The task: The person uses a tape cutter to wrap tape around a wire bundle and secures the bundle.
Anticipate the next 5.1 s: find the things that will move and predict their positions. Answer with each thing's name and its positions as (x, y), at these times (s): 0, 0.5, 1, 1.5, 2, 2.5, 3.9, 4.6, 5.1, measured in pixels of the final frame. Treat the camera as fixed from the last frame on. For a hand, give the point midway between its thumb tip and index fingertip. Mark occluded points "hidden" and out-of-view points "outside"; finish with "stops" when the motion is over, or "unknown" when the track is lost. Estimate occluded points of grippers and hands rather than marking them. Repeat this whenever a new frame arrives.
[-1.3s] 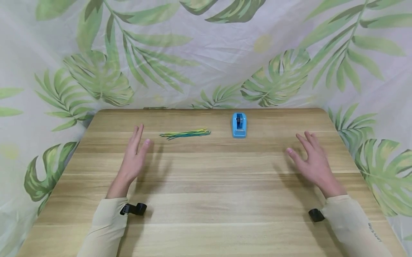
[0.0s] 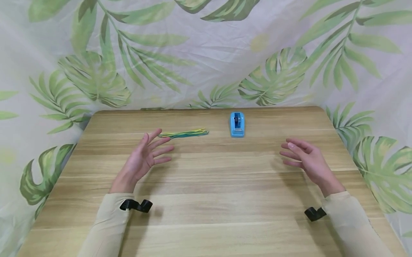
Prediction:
left hand: (149, 132) (158, 132) (172, 127) (186, 122) (204, 119) (215, 118) (224, 116) (225, 118) (225, 119)
right hand: (278, 142) (275, 144) (268, 142) (259, 139) (250, 135) (245, 131) (234, 125) (230, 127) (230, 128)

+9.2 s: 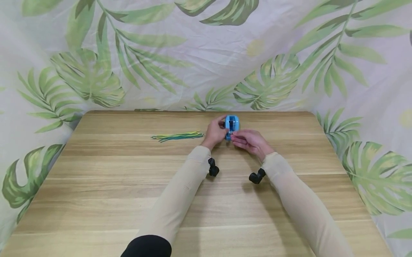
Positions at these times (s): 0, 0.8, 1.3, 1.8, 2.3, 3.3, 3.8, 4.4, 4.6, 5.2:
right hand: (225, 133) (226, 134) (226, 135) (226, 135) (226, 136) (226, 138) (226, 139) (226, 140) stops

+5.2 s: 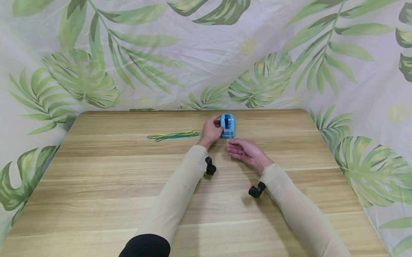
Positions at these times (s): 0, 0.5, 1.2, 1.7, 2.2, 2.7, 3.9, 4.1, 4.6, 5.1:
right hand: (221, 142) (222, 143) (222, 144) (222, 145) (222, 146) (223, 146) (224, 149) (224, 150) stops

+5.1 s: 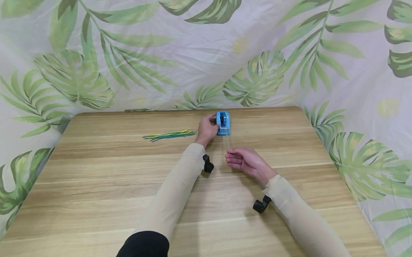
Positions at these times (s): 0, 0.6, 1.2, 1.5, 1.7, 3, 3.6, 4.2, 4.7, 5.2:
right hand: (220, 151) (221, 152) (221, 153) (221, 155) (221, 156) (223, 161) stops

